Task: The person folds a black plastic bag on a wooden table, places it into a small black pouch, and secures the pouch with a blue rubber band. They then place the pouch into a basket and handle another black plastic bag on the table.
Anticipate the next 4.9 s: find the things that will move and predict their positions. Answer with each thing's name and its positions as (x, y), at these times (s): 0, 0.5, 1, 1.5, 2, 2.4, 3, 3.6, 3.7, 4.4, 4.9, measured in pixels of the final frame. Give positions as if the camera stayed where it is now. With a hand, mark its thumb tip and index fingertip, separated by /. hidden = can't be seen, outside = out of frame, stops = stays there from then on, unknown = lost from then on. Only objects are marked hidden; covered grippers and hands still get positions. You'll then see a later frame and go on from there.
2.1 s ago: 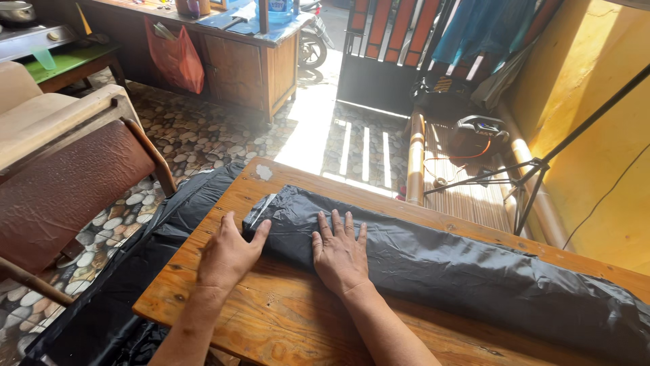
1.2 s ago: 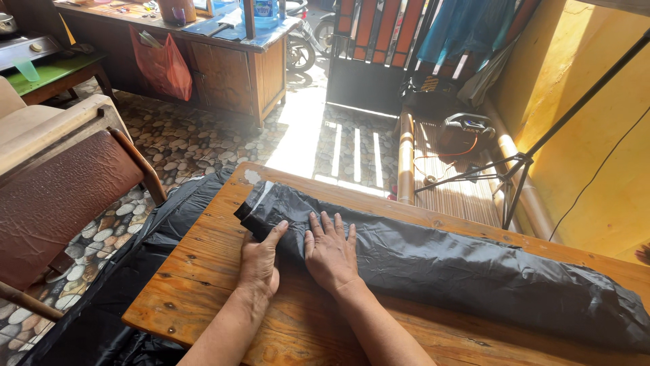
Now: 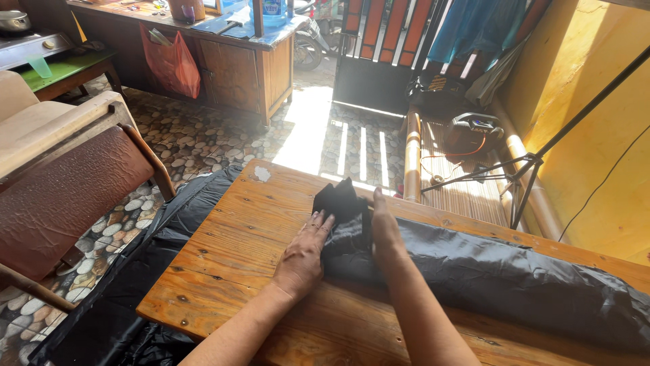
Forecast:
black plastic bag: (462, 269) (469, 273) (473, 274) (471, 273) (477, 270) (483, 272) (488, 276) (495, 276) (496, 278) (498, 279) (514, 282)
left hand: (312, 252)/(332, 217) (324, 254)/(342, 231) (364, 268)/(353, 235) (363, 273)/(363, 235) (358, 271)/(363, 230) (322, 236)/(317, 219) (347, 239)/(330, 223) (370, 243)/(356, 222) (373, 242)/(355, 218) (370, 251)/(352, 217) (385, 259)/(368, 217)
right hand: (373, 181)/(356, 195) (341, 201)/(363, 203) (362, 209)/(370, 201) (325, 216)/(324, 203) (337, 211)/(347, 197) (341, 208)/(344, 202) (359, 206)/(354, 194) (394, 204)/(365, 192) (399, 204)/(367, 192) (380, 206)/(379, 192) (398, 216)/(377, 225)

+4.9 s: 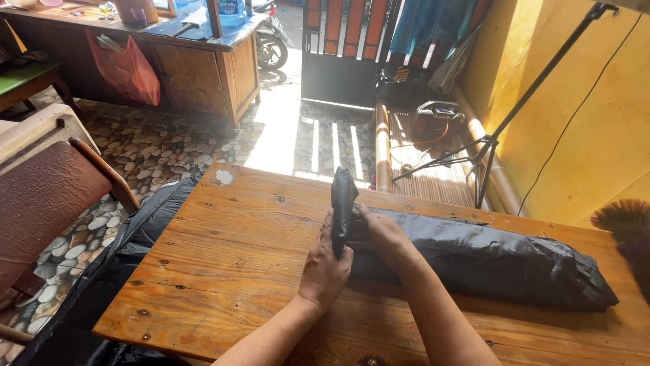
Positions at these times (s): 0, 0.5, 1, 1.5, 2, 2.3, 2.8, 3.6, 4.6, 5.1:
black plastic bag: (467, 257) (470, 259) (467, 256) (468, 257) (469, 256) (467, 256) (466, 255) (468, 257) (481, 256) (488, 256)
left hand: (348, 248)/(329, 209) (366, 262)/(362, 220) (371, 275)/(371, 230) (379, 254)/(371, 233) (382, 246)/(378, 224) (389, 218)/(388, 204) (393, 221)/(388, 212) (378, 246)/(350, 222) (395, 264)/(377, 221) (391, 271)/(399, 227)
right hand: (358, 205)/(339, 216) (369, 187)/(359, 198) (387, 214)/(390, 199) (379, 220)/(385, 212) (386, 225)/(386, 209) (384, 238)/(385, 223) (385, 241)/(386, 227) (386, 241)/(387, 224) (393, 246)/(391, 223) (403, 244)/(405, 223)

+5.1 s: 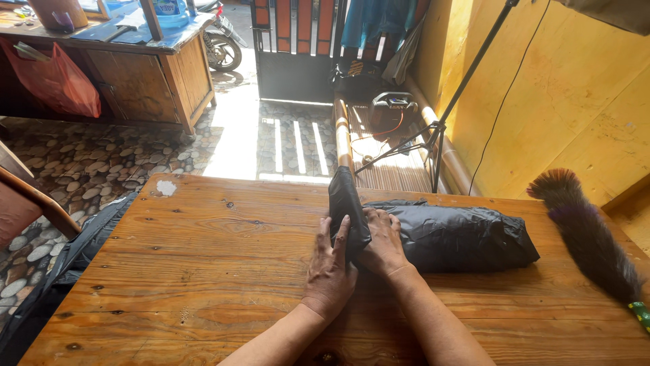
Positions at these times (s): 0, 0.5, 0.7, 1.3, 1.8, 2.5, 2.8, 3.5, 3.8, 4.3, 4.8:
black plastic bag: (432, 237) (428, 233) (428, 234) (429, 235) (423, 234) (419, 237) (419, 235) (420, 235) stops
left hand: (344, 264)/(346, 219) (345, 263)/(369, 227) (344, 263)/(349, 227) (356, 259)/(360, 231) (395, 230)/(375, 208) (399, 243)/(391, 216) (398, 243)/(392, 220) (400, 248)/(393, 225) (399, 246)/(409, 226) stops
right hand: (354, 236)/(356, 214) (370, 214)/(372, 196) (372, 218)/(378, 191) (379, 229)/(382, 203) (402, 221)/(404, 203) (414, 222)/(418, 209) (439, 223)/(450, 209) (438, 225)/(448, 211) (438, 227)/(447, 213) (498, 235)/(526, 238) (479, 239)/(482, 249)

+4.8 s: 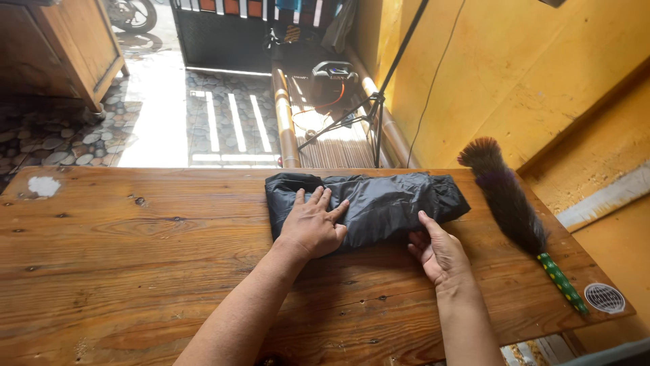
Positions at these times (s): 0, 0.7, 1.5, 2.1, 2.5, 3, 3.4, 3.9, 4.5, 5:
black plastic bag: (366, 210) (367, 203) (322, 206) (319, 203) (320, 207) (318, 204) (318, 207) (318, 209) (319, 207) (315, 204)
left hand: (342, 226)/(348, 202) (354, 244)/(330, 207) (315, 237)/(309, 192) (332, 239)/(322, 195) (327, 247)/(329, 216) (326, 248)/(325, 217) (326, 251)/(324, 220) (328, 252)/(323, 222) (325, 251)/(320, 219) (329, 253)/(310, 208)
right hand: (417, 212)/(420, 221) (389, 205)/(402, 205) (367, 226)/(355, 185) (344, 245)/(337, 209) (361, 190)/(389, 164) (322, 198)/(319, 178) (320, 203)/(318, 187) (320, 202)/(332, 181) (357, 211)/(379, 214) (343, 214)/(360, 201)

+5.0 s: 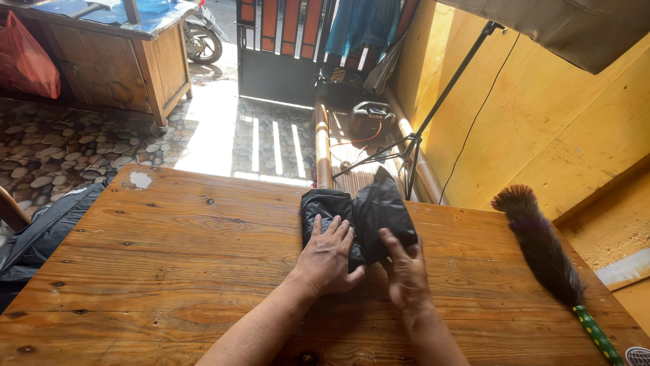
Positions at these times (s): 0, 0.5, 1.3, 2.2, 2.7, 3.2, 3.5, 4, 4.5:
black plastic bag: (357, 224) (336, 220) (329, 215) (360, 224) (356, 259) (358, 271) (349, 276) (346, 271) (350, 265)
left hand: (366, 270)/(351, 227) (329, 211)/(329, 221) (312, 185)/(315, 198) (350, 227)/(330, 216) (375, 282)/(337, 251) (377, 281)/(336, 262) (375, 274)/(343, 252) (333, 261)/(327, 207) (328, 264)/(318, 267)
right hand: (384, 234)/(400, 225) (349, 250)/(362, 213) (351, 259)/(315, 234) (362, 255)/(385, 222) (375, 240)/(367, 211) (386, 235)/(390, 249) (373, 251)/(363, 220) (380, 232)/(369, 239) (387, 227)/(374, 238)

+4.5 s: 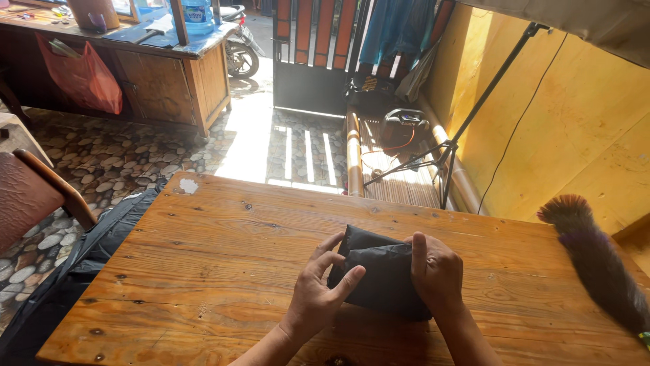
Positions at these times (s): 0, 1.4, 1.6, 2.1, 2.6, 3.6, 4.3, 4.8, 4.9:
black plastic bag: (382, 273) (377, 281) (375, 285) (374, 285) (375, 286) (385, 280) (389, 276) (383, 285) (383, 286)
left hand: (360, 271)/(349, 274) (346, 262)/(362, 253) (346, 259)/(355, 258) (344, 248)/(336, 225) (361, 244)/(343, 249) (377, 291)/(348, 252) (365, 286)/(348, 288) (384, 259)/(371, 248) (382, 258)/(373, 252)
right hand: (419, 236)/(406, 247) (417, 244)/(399, 252) (414, 247)/(398, 253) (411, 241)/(400, 256) (388, 250)/(392, 247) (402, 230)/(404, 255) (410, 228)/(409, 250) (388, 233)/(397, 256) (387, 233)/(393, 255)

